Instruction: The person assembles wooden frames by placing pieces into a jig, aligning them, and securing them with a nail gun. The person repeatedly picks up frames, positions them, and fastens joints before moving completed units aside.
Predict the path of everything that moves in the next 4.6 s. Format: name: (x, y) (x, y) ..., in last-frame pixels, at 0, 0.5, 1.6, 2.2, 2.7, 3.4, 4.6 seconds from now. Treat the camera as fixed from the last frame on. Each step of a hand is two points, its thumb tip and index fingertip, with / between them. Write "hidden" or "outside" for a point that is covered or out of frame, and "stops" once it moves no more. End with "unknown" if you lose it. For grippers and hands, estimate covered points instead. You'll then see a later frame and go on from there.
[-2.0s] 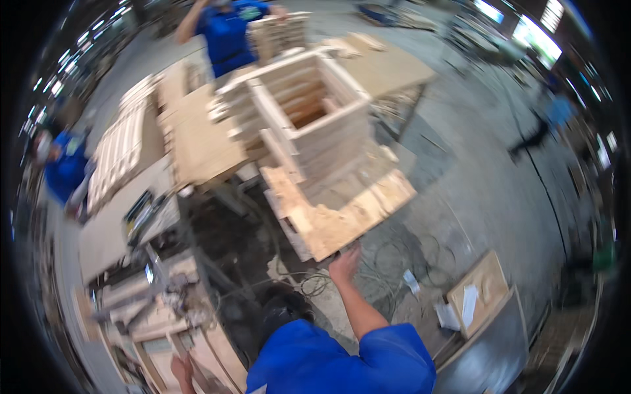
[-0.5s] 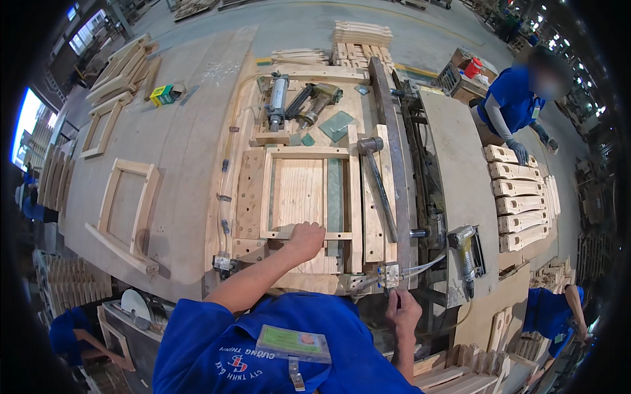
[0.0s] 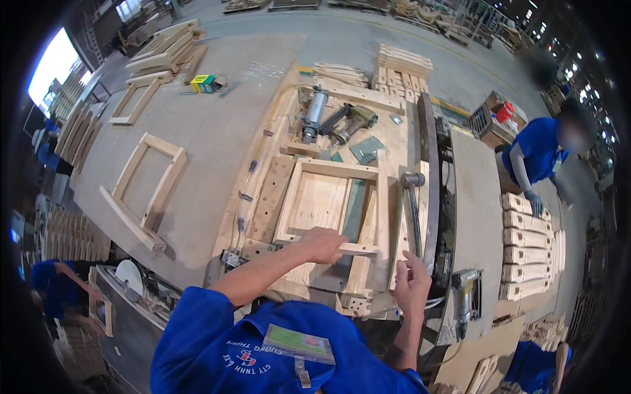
wooden frame with curved rail: (333, 207) (292, 151) (161, 131) (132, 186) (120, 205) (138, 184) (138, 184)
left hand: (339, 256)/(338, 243) (276, 171)/(284, 147) (168, 233)/(142, 225) (154, 253)/(130, 248) (144, 252)/(125, 250) (269, 239)/(270, 225) (420, 371)/(450, 364)
right hand: (403, 262)/(407, 254) (413, 201)/(431, 170) (194, 128)/(209, 126) (175, 157)/(183, 158) (190, 153)/(198, 149) (358, 329)/(367, 317) unknown

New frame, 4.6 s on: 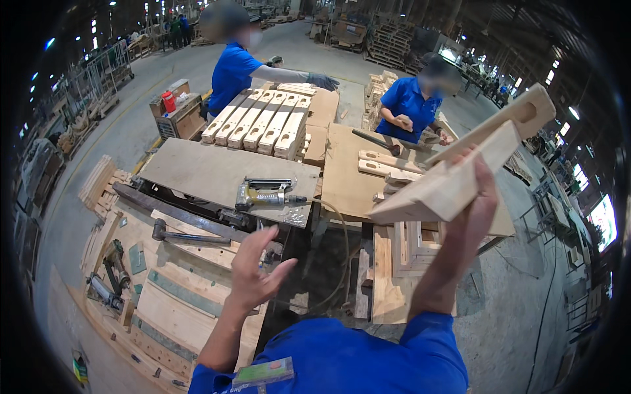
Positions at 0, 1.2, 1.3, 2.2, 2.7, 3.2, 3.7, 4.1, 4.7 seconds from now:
wooden frame with curved rail: (461, 172) (172, 280) (177, 282) (182, 308) (178, 310) (175, 309) (180, 309) (180, 311) (175, 309)
left hand: (288, 259)/(275, 232) (163, 331)/(138, 327) (197, 325)/(176, 316) (207, 328)/(200, 328) (206, 341)/(197, 337) (184, 355)/(173, 351) (186, 314)/(183, 315) stops
right hand: (481, 157)/(473, 149) (200, 271)/(190, 244) (205, 269)/(195, 247) (196, 285)/(196, 270) (215, 334)/(200, 325) (217, 331)/(196, 317) (256, 257)/(254, 235) (236, 263)/(231, 242) (228, 281)/(224, 259)

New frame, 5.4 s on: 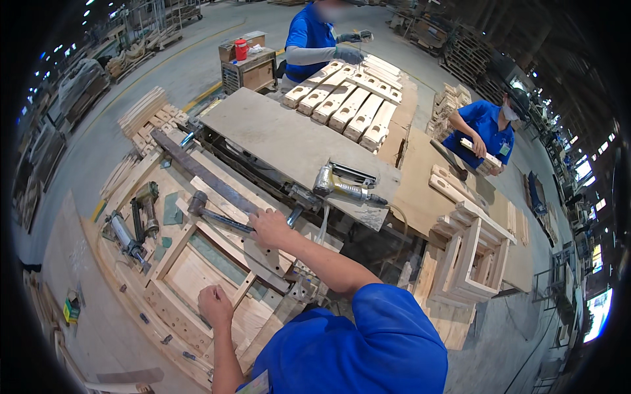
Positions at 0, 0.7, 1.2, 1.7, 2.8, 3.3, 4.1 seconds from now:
metal mallet: (219, 217) (219, 217) (209, 219) (201, 229) (180, 252) (226, 299) (216, 278)
right hand: (253, 235)/(255, 220) (261, 220)/(263, 205) (239, 236)/(239, 223) (225, 230)/(230, 231) (217, 231)/(225, 232) (285, 276)/(286, 273) (254, 271)/(264, 271)

